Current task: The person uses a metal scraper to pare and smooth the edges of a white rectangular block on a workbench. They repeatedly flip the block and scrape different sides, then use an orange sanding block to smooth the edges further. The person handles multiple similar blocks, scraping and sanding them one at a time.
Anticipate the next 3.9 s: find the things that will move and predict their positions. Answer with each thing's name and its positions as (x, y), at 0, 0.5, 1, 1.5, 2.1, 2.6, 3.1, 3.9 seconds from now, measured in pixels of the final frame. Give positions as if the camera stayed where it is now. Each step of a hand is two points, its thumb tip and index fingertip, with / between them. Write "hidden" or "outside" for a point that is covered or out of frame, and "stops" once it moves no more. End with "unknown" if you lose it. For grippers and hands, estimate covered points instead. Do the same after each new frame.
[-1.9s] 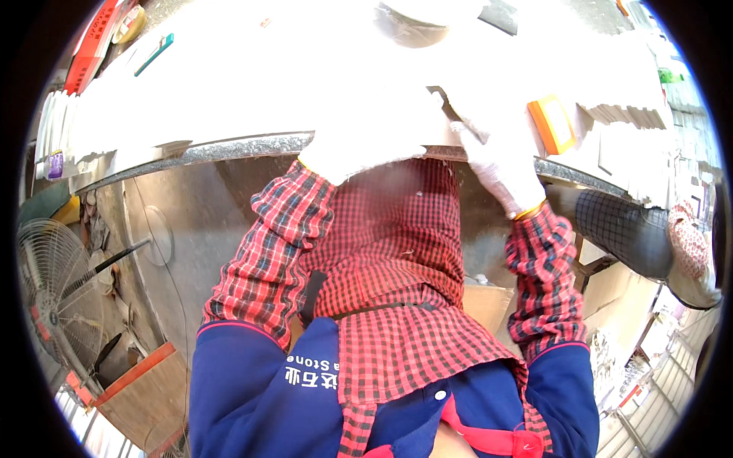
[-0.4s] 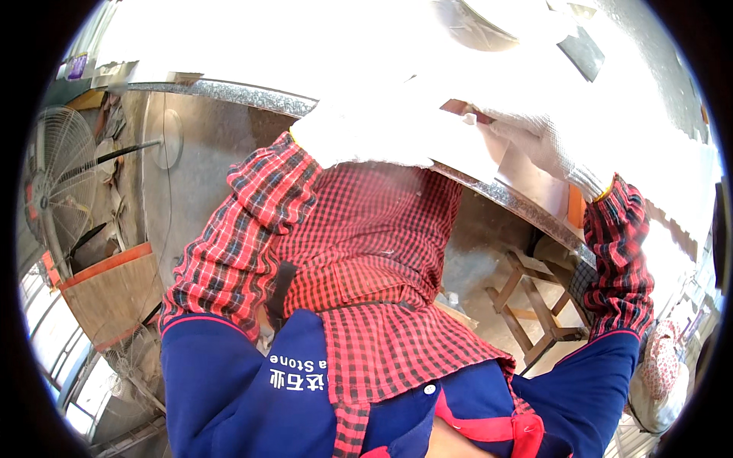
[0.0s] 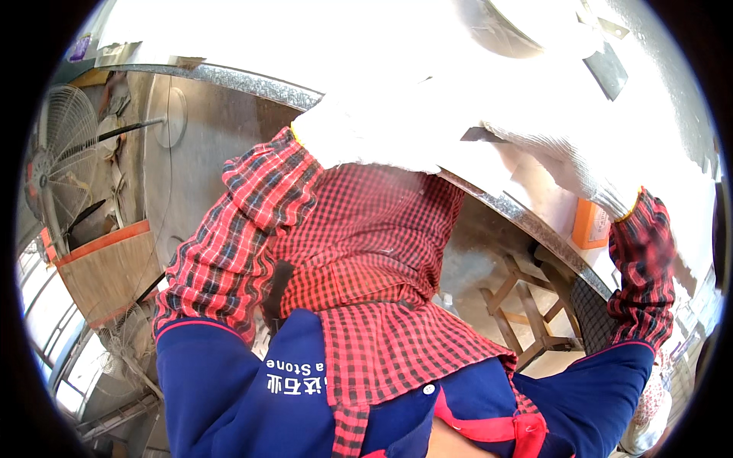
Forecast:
white rectangular stone tile: hidden hidden (461, 117) (473, 117) (462, 122) (461, 126) (457, 121) (479, 138)
metal scraper blade: (488, 135) (575, 145) (561, 252) (549, 282) (548, 244) (516, 158) (487, 121) (537, 264)
right hand: (524, 150)/(507, 126) (583, 178)/(587, 151) (543, 277)/(565, 253) (527, 302)/(551, 284) (526, 264)/(550, 243) (503, 189)/(522, 172) (480, 162)/(491, 144) (517, 283)/(539, 265)

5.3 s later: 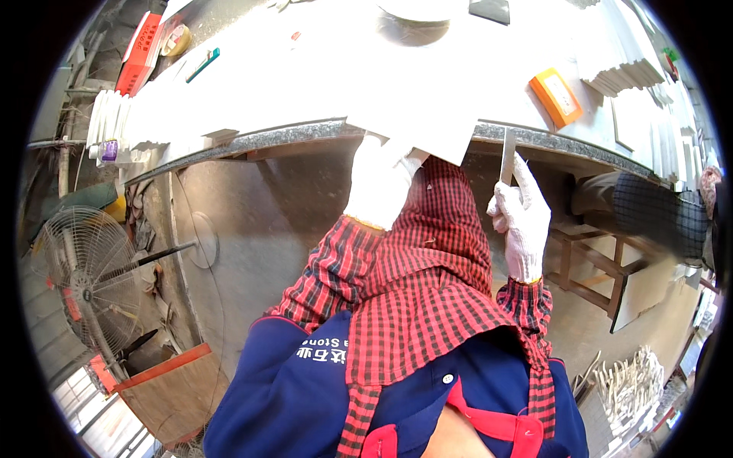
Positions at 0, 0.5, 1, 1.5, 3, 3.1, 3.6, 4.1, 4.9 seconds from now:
white rectangular stone tile: (415, 124) (406, 122) (413, 126) (409, 120) (418, 133) (416, 131) (411, 131) (410, 136) (394, 72)
metal scraper blade: (507, 157) (494, 145) (506, 138) (504, 129) (514, 127) (512, 125) (505, 118) (500, 118) (459, 26)
left hand: (406, 134)/(404, 112) (401, 135)/(401, 110) (382, 132)/(403, 115) (372, 133)/(392, 114) (371, 128)/(392, 122) (369, 127)/(390, 120) (379, 142)/(382, 121) (382, 136)/(382, 122) (354, 78)/(356, 70)
right hand: (499, 186)/(509, 159) (489, 170)/(486, 154) (505, 160)/(490, 159) (503, 150)/(486, 149) (512, 149)/(497, 148) (511, 148)/(496, 146) (504, 139)/(489, 138) (500, 140)/(485, 140) (479, 23)/(476, 22)

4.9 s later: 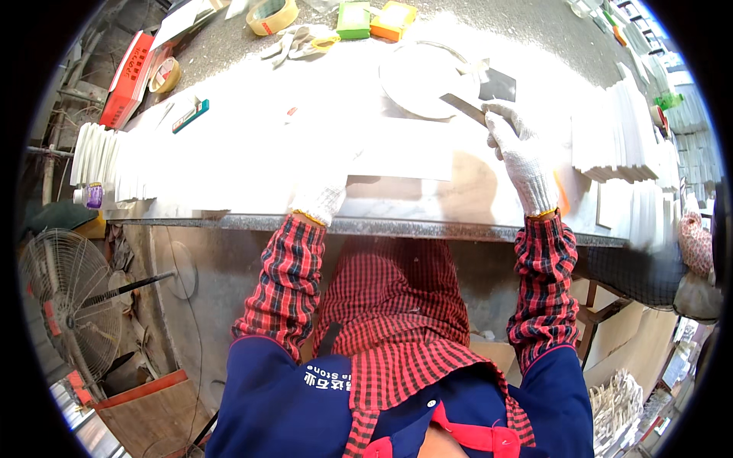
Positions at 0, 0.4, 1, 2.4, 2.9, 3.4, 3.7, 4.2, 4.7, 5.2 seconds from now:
white rectangular stone tile: (392, 150) (393, 138) (393, 133) (394, 136) (377, 143) (324, 198) (309, 207) (329, 203) (350, 201) (350, 202)
metal scraper blade: (465, 109) (453, 110) (456, 112) (450, 119) (466, 106) (412, 110) (456, 101) stops
small white glue bottle with red label: (287, 112) (287, 112) (287, 112) (287, 112) (287, 112) (287, 112) (287, 112) (318, 109) (428, 214) (412, 207)
left hand: (351, 153)/(353, 142) (364, 121)/(368, 117) (360, 116)/(367, 115) (360, 117)/(366, 116) (341, 123)/(348, 122) (300, 200)/(300, 186) (284, 203)/(291, 194) (282, 198)/(286, 190) (300, 186)/(308, 175) (308, 201)/(310, 178)
right hand: (489, 118)/(484, 112) (475, 107)/(468, 104) (482, 105)/(473, 103) (479, 109)/(471, 103) (488, 100)/(482, 95) (385, 120)/(391, 93) (311, 116)/(321, 83) (333, 115)/(349, 101) (448, 208)/(446, 194) (430, 201)/(432, 188)

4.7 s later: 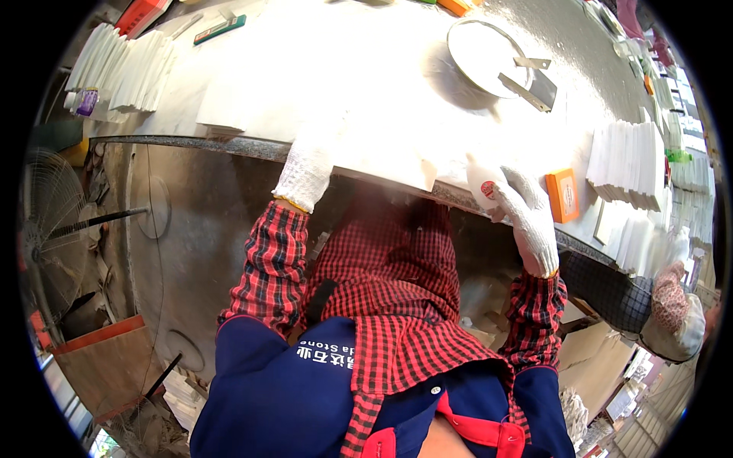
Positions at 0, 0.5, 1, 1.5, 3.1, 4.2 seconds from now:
white rectangular stone tile: (385, 153) (383, 156) (383, 157) (383, 158) (395, 154) (432, 98)
small white glue bottle with red label: (483, 183) (467, 173) (465, 169) (465, 169) (357, 17) (365, 26)
left hand: (338, 125)/(345, 117) (339, 143)/(345, 121) (328, 152)/(333, 136) (327, 152)/(333, 136) (337, 156)/(354, 121) (403, 75)/(400, 47)
right hand: (497, 183)/(491, 171) (483, 172)/(479, 162) (480, 172)/(481, 160) (479, 170)/(482, 158) (368, 12)/(377, 14) (535, 100)/(536, 94)

